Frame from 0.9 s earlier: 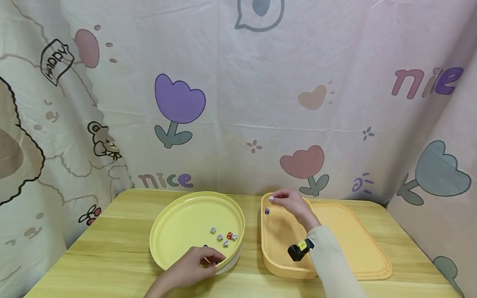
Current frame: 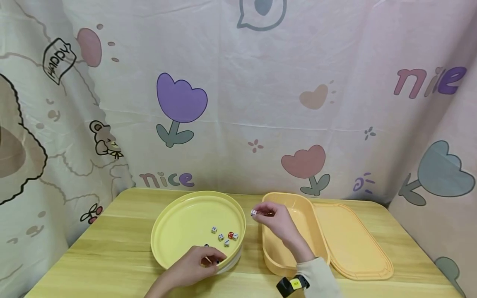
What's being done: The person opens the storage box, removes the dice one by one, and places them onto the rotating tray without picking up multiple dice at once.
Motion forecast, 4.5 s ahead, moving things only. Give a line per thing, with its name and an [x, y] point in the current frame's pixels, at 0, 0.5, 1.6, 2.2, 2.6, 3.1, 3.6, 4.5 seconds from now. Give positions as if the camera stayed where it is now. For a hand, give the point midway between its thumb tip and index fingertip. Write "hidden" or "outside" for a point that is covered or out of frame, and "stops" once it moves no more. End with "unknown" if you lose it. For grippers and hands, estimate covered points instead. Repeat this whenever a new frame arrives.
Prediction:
white die: [253, 213] [236, 225] [225, 237] [218, 249] stops
right hand: [249, 216] [230, 229] [221, 242] [221, 236] [221, 235] [241, 205] [264, 195] [267, 211]

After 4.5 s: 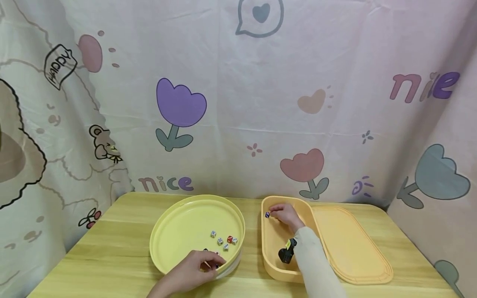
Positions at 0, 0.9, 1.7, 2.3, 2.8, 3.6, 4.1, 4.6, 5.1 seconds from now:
dark blue die: [268, 214] [267, 216] [269, 214] [269, 202] [263, 200] [242, 227] [232, 237] [230, 240] [232, 246]
right hand: [266, 215] [263, 220] [263, 218] [265, 206] [259, 205] [236, 232] [227, 243] [225, 245] [226, 238]

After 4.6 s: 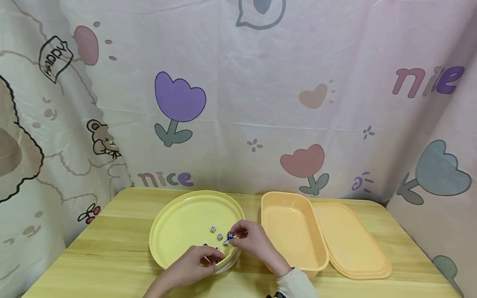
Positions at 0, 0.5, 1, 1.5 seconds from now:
right hand: [225, 241] [226, 234] [239, 226] unknown

